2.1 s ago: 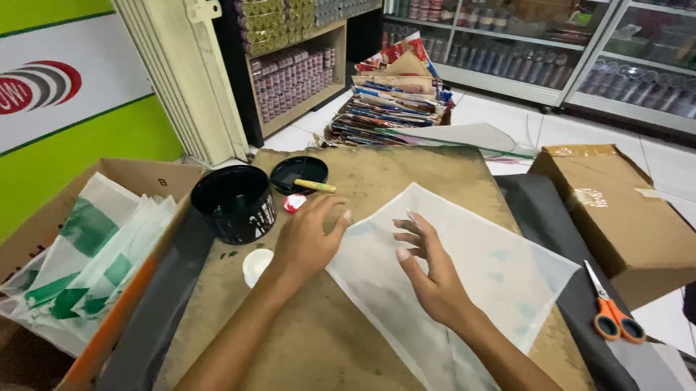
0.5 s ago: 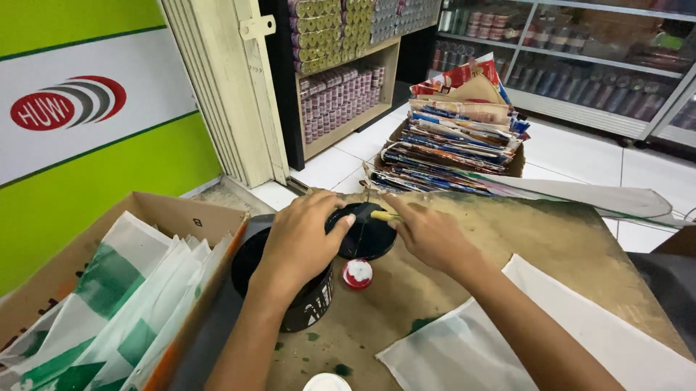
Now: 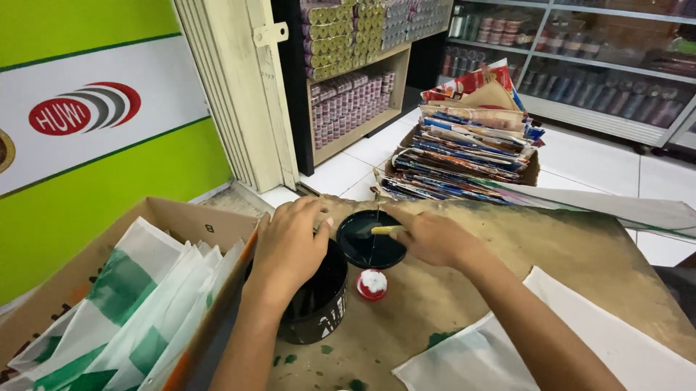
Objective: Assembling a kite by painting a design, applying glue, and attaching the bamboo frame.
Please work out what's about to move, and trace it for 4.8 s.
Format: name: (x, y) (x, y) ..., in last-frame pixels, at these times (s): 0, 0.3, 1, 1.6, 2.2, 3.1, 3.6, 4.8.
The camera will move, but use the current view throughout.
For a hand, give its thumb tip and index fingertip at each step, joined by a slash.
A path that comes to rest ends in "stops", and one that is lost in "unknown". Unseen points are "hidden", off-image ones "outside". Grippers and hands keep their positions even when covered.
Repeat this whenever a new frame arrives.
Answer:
yellow-handled foam brush: (377, 230) (371, 223) (368, 224) (371, 237) (375, 231) (371, 254) (447, 260) outside
white diamond kite: (565, 358) (565, 358) (565, 358) (565, 358) (565, 358) (565, 358) (565, 358) outside
left hand: (326, 222)/(327, 210) (328, 223)/(332, 212) (330, 226)/(335, 218) (333, 227)/(338, 219) (330, 228)/(335, 220) (333, 226)/(338, 216) (347, 239)/(351, 226) outside
right hand: (394, 232)/(384, 207) (386, 227)/(376, 201) (379, 232)/(374, 205) (383, 244)/(374, 215) (385, 240)/(378, 204) (386, 270)/(370, 236) (493, 279)/(480, 232) unknown

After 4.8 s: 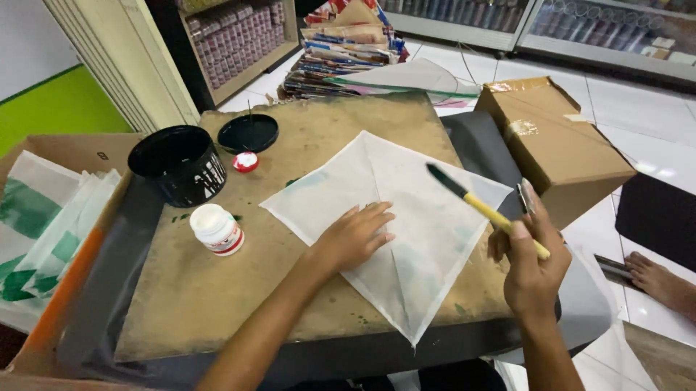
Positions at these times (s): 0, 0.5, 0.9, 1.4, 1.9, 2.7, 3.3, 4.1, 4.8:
yellow-handled foam brush: (478, 205) (428, 161) (385, 148) (370, 146) (368, 151) (368, 150) (365, 150) (369, 148) (358, 137)
white diamond kite: (389, 223) (392, 243) (391, 236) stops
left hand: (390, 236)/(393, 220) (407, 264)/(415, 240) (334, 147)/(340, 140) (334, 127)/(338, 117) (353, 129)/(349, 122) (350, 132)/(347, 125) (352, 129)/(348, 124) (360, 130)/(354, 127) (357, 140)/(348, 125)
right hand: (520, 224)/(527, 184) (446, 165)/(447, 133) (392, 154)/(391, 131) (373, 158)/(370, 135) (372, 164)/(363, 141) (367, 160)/(368, 135) (367, 161)/(365, 136) (370, 157)/(369, 129) (354, 139)/(361, 108)

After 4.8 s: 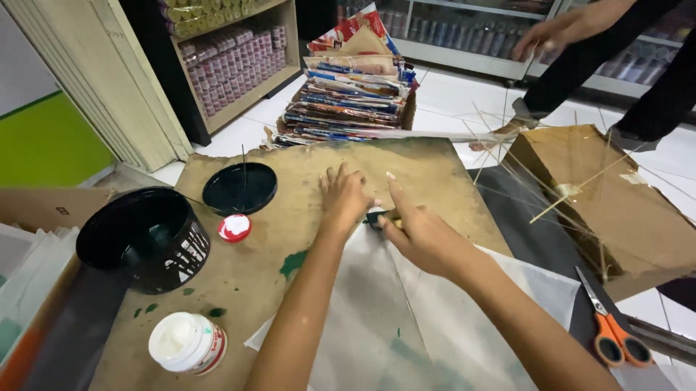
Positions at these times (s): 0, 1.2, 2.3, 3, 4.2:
yellow-handled foam brush: (385, 220) (388, 250) (436, 350) (426, 361) outside
left hand: (375, 204)/(364, 184) (377, 204)/(359, 179) (382, 204)/(361, 177) (387, 321)/(392, 292) (394, 361)/(396, 325)
right hand: (380, 225)/(388, 179) (392, 260)/(391, 214) (433, 373)/(429, 289) (433, 375)/(427, 299) outside

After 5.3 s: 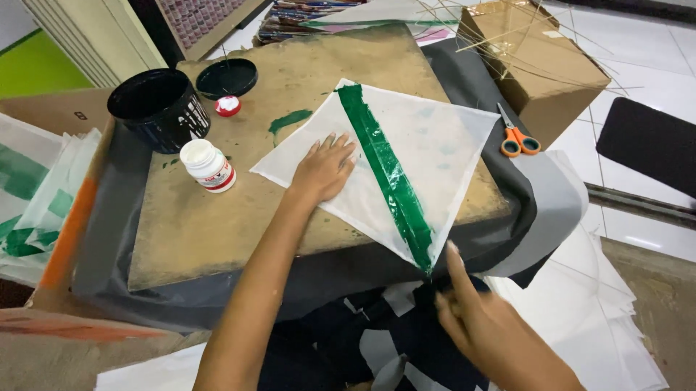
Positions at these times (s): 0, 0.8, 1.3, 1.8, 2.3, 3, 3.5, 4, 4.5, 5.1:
yellow-handled foam brush: (444, 289) (491, 237) (325, 113) (255, 71) (238, 65) (237, 76) (237, 84) stops
left hand: (353, 158)/(356, 142) (327, 133)/(330, 119) (231, 103)/(236, 91) (205, 80)/(207, 70) (190, 53)/(196, 50) (222, 48)/(225, 46) (322, 118)/(324, 110) (337, 116)/(335, 106) (325, 109)/(320, 99) (320, 115)/(315, 107)
right hand: (438, 311)/(448, 243) (512, 246)/(541, 177) (328, 107)/(337, 43) (243, 64)/(243, 25) (215, 57)/(217, 25) (292, 53)/(299, 14) (415, 94)/(419, 66) (412, 101)/(414, 86) (413, 90)/(416, 70) (417, 95)/(426, 75)

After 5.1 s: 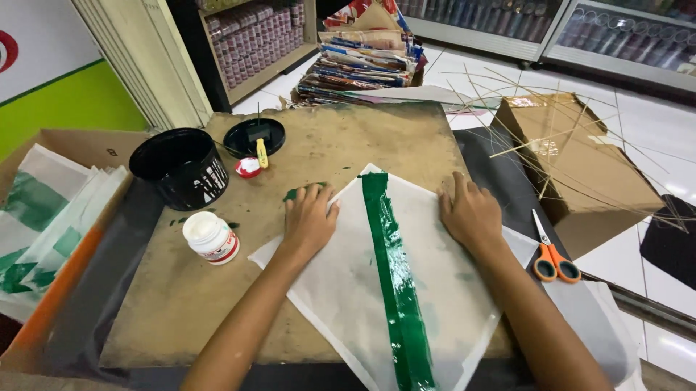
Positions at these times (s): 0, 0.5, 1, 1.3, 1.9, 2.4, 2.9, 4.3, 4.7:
white diamond kite: (391, 266) (386, 266) (374, 252) (363, 241) (273, 276) (145, 300) outside outside (23, 194)
left hand: (336, 202)/(333, 190) (318, 196)/(315, 190) (293, 188)/(292, 177) (268, 192)/(259, 171) (101, 290)/(117, 262) outside outside outside outside
right hand: (443, 194)/(456, 173) (450, 183)/(456, 174) (452, 171)/(462, 160) (449, 160)/(459, 143) (312, 207)/(320, 171) (99, 243)/(95, 187) outside outside outside

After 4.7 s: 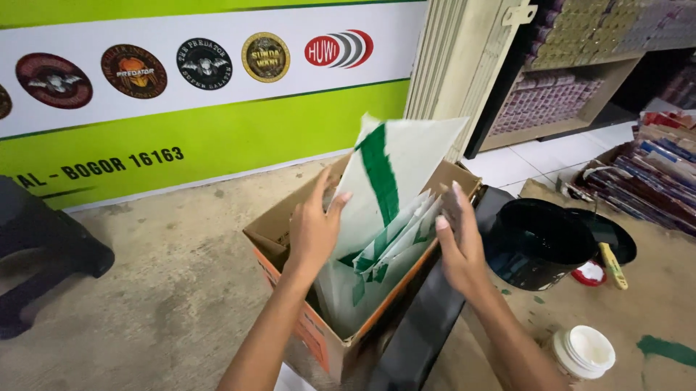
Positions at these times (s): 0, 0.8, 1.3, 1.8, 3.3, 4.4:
white diamond kite: (386, 190) (361, 200) (361, 200) (361, 200) hidden hidden
thin white paper sheet: (291, 380) (291, 380) (291, 380) (291, 380) (291, 380) outside
left hand: (351, 192)/(330, 166) (411, 233)/(404, 204) (580, 344)/(578, 299) outside outside outside
right hand: (440, 220)/(454, 183) (477, 242)/(489, 198) (688, 390)/outside outside outside outside

